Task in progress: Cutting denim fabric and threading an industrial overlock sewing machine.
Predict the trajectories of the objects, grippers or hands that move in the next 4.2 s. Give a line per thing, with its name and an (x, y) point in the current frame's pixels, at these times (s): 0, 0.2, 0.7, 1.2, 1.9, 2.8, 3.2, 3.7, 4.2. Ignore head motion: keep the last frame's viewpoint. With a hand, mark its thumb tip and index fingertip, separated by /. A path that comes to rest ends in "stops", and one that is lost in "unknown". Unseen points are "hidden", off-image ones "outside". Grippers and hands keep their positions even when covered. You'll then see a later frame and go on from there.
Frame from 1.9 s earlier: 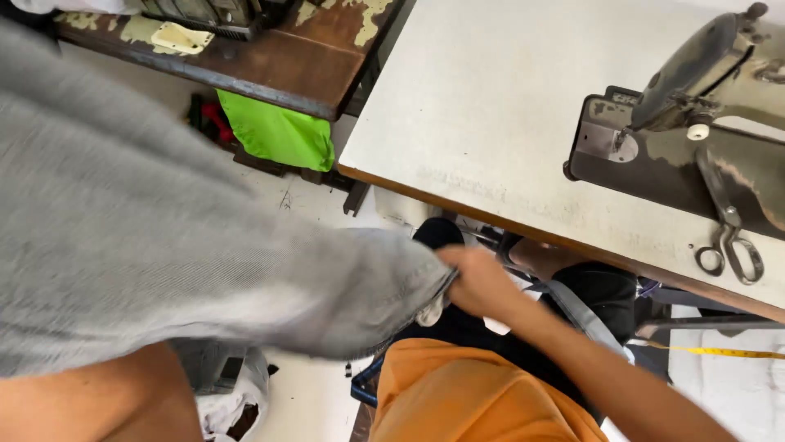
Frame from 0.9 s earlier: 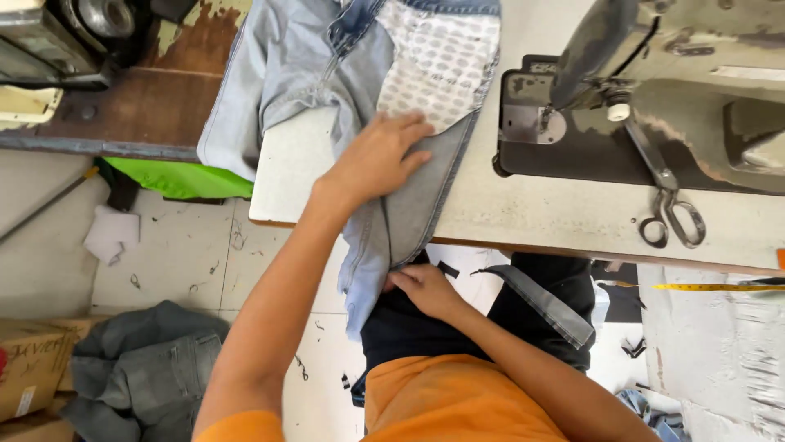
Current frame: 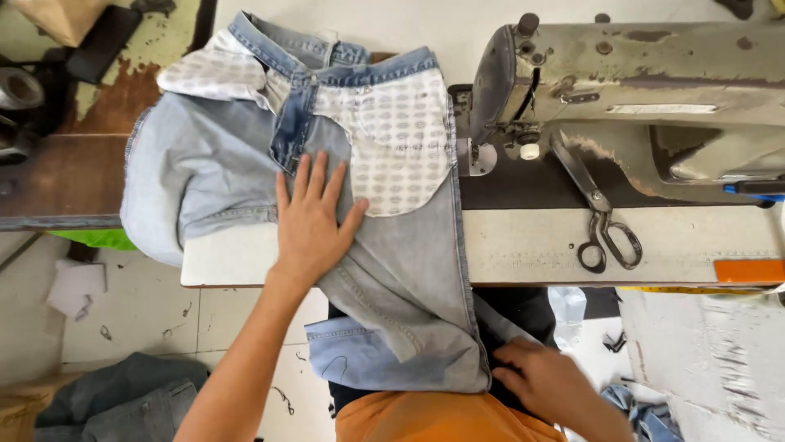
light blue inside-out jeans: (337, 203) (333, 193) (319, 169) (319, 163) (321, 165) (314, 166) (318, 174) (332, 158) (344, 145)
left hand: (364, 202)/(344, 161) (421, 192)/(434, 170) (451, 182)/(445, 178) (457, 180)/(458, 169) (459, 178)/(465, 162) (455, 186)/(452, 180) (457, 178)/(447, 136) (464, 126)/(462, 99) (468, 122)/(481, 98)
right hand: (498, 373)/(495, 359) (505, 255)/(505, 250) (481, 168)/(496, 161) (497, 169)/(496, 170) (515, 147)/(520, 151) (449, 194)/(449, 194) (455, 225)/(472, 217) (462, 202)/(463, 178) (472, 203)/(473, 180)

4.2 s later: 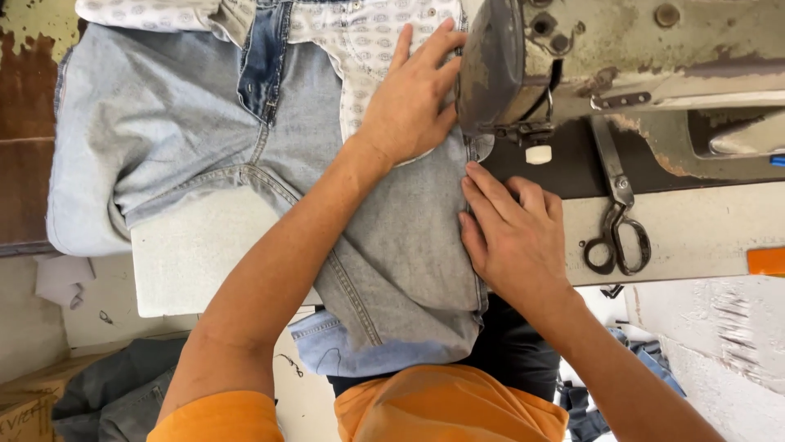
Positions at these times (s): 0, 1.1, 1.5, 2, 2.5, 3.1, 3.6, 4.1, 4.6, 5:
light blue inside-out jeans: (300, 147) (308, 155) (309, 188) (337, 209) (330, 205) (320, 204) (317, 184) (318, 161) (324, 145) (318, 174)
left hand: (457, 101)/(472, 68) (483, 179)/(452, 101) (379, 265)/(321, 215) (301, 309)/(319, 297) (284, 307)/(303, 328) (263, 275)/(275, 287) (470, 282)/(453, 212) (466, 227)/(449, 155) (456, 169)/(442, 99) (422, 185)/(410, 158)
right hand: (465, 213)/(465, 184) outside/(764, 163) (497, 326)/(506, 296) (494, 312)/(486, 313) (484, 319)/(479, 338) (463, 280)/(466, 226) (473, 308)/(476, 260) (474, 280)/(479, 232) (475, 235)/(484, 191) (510, 270)/(515, 239)

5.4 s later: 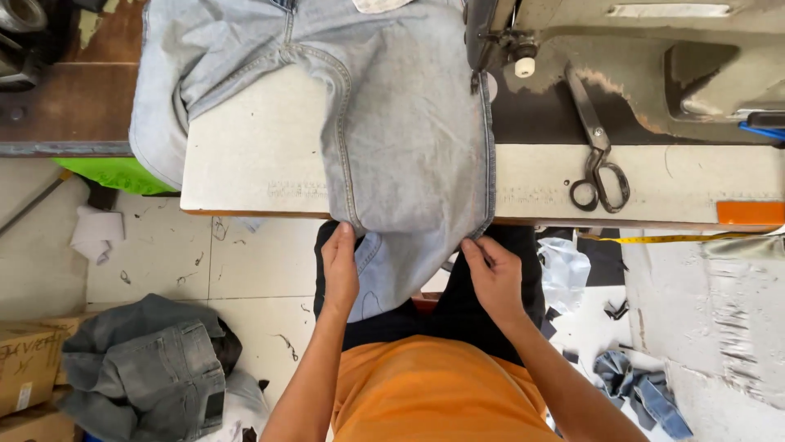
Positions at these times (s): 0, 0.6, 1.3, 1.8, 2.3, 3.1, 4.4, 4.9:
light blue inside-out jeans: (362, 104) (360, 96) (370, 78) (362, 64) (360, 61) (362, 77) (363, 43) (374, 72)
left hand: (348, 228)/(361, 221) (330, 197)/(333, 212) (464, 179)/(444, 116) (459, 124)/(445, 61) (459, 87)/(444, 26) (358, 193)/(368, 140) (436, 113)/(431, 60) (377, 193)/(386, 138)
right hand: (470, 246)/(464, 247) (490, 252)/(493, 273) (477, 221)/(484, 183) (470, 184)/(484, 149) (477, 146)/(489, 110) (478, 226)/(482, 191) (489, 157)/(501, 118) (504, 216)/(499, 189)

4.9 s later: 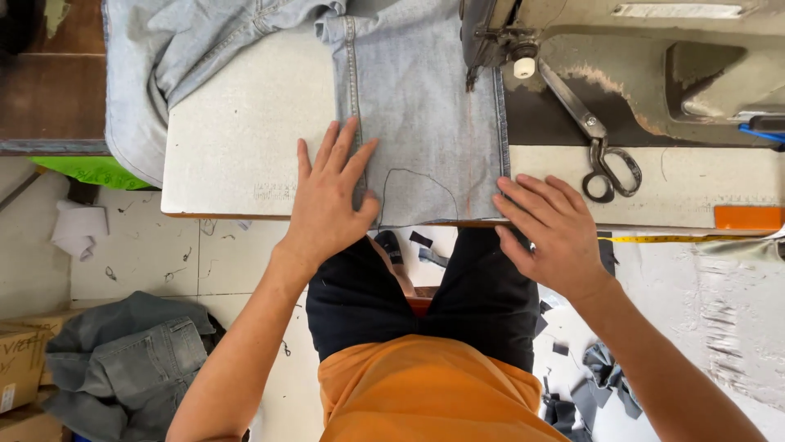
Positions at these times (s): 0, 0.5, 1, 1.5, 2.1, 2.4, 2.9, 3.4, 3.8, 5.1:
light blue inside-out jeans: (362, 74) (366, 72) (369, 78) (366, 59) (366, 45) (361, 34) (348, 16) outside outside (298, 2)
large metal tailor's scissors: (595, 130) (595, 130) (595, 130) (595, 130) (595, 130) (595, 130) (595, 130) (595, 130) (595, 130) (610, 116)
left hand: (366, 199)/(375, 143) (358, 158)/(333, 107) (345, 143)/(332, 156) (478, 203)/(476, 145) (463, 177)/(459, 116) (465, 152)/(458, 89) (466, 119)/(459, 57) (468, 92)/(458, 37) (467, 76)/(463, 22) (427, 62)/(400, 70)
right hand: (496, 225)/(492, 197) (505, 219)/(500, 198) (487, 180)/(492, 138) (489, 238)/(485, 194) (489, 214)/(493, 178) (491, 189)/(495, 154) (492, 156)/(496, 117) (583, 119)/(605, 82) (706, 135)/(720, 116) (622, 166)/(633, 135)

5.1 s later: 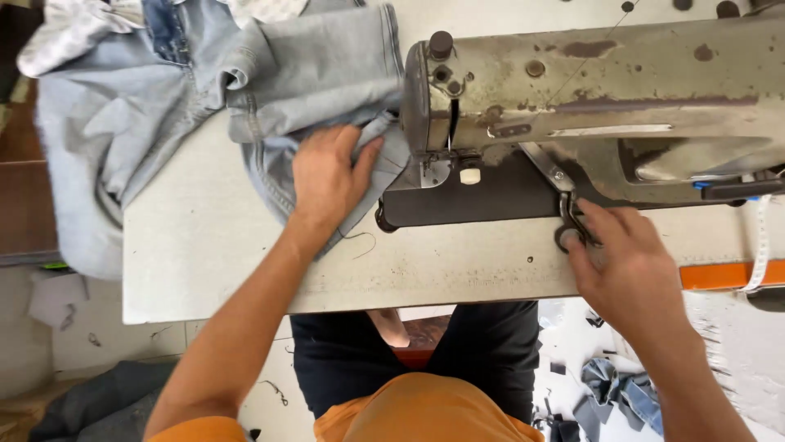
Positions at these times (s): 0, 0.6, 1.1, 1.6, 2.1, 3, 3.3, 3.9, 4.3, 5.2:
light blue inside-out jeans: (239, 104) (206, 170) (234, 185) (259, 203) (270, 216) (291, 197) (299, 189) (296, 178) (284, 164) (272, 177)
large metal tailor's scissors: (563, 185) (422, 307) (446, 338) (434, 376) (431, 341) (452, 351) (447, 334) (458, 340) (462, 325) (461, 338)
left hand: (379, 143)/(353, 151) (314, 216)/(300, 238) (353, 244)/(333, 221) (380, 283)/(349, 216) (385, 289)/(352, 222) (384, 272)/(347, 203) (401, 295)/(365, 218) (396, 280)/(374, 230) (374, 240)/(360, 160) (387, 253)/(375, 175)
right hand: (580, 235)/(587, 205) (489, 297)/(433, 310) (498, 349)/(452, 330) (480, 401)/(452, 398) (438, 388)/(444, 351) (465, 398)/(474, 395) (454, 388)/(469, 376) (463, 386)/(479, 396) (455, 372)/(471, 354) (458, 394)/(477, 384)

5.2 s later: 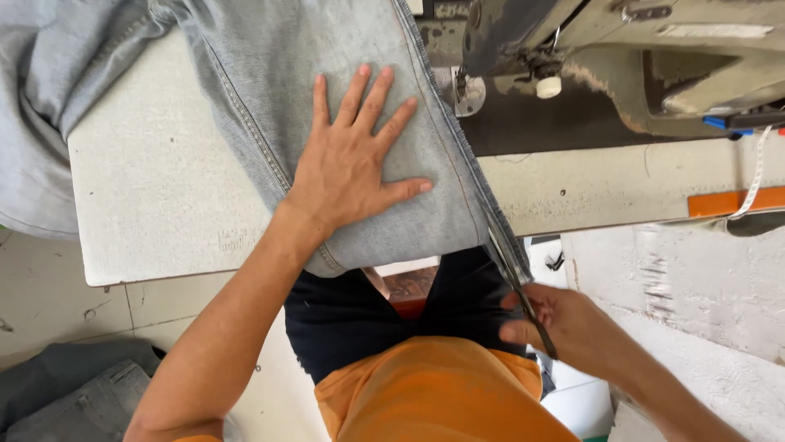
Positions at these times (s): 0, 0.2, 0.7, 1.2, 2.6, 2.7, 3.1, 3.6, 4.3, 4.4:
light blue inside-out jeans: (294, 98) (285, 100) (267, 105) (262, 108) (244, 129) (243, 129) (239, 126) (236, 117) (231, 163) (233, 166)
large metal tailor's scissors: (510, 276) (508, 275) (508, 280) (501, 275) (489, 269) (489, 269) (485, 253) (482, 247) (509, 283) (503, 287)
left hand: (433, 189)/(414, 101) (435, 201)/(416, 114) (447, 236)/(425, 155) (448, 210)/(436, 124) (450, 237)/(445, 150) (449, 237)/(444, 150) (450, 241)/(441, 148) (451, 245)/(440, 148) (402, 202)/(397, 166) (390, 178)/(389, 179)
right hand: (499, 333)/(508, 324) (495, 328)/(508, 324) (493, 337)/(506, 330) (487, 334)/(502, 324) (468, 320)/(482, 312) (470, 321)/(488, 325) (461, 298)/(475, 300) (462, 284)/(477, 301) (508, 314)/(490, 324) (504, 315)/(485, 327)

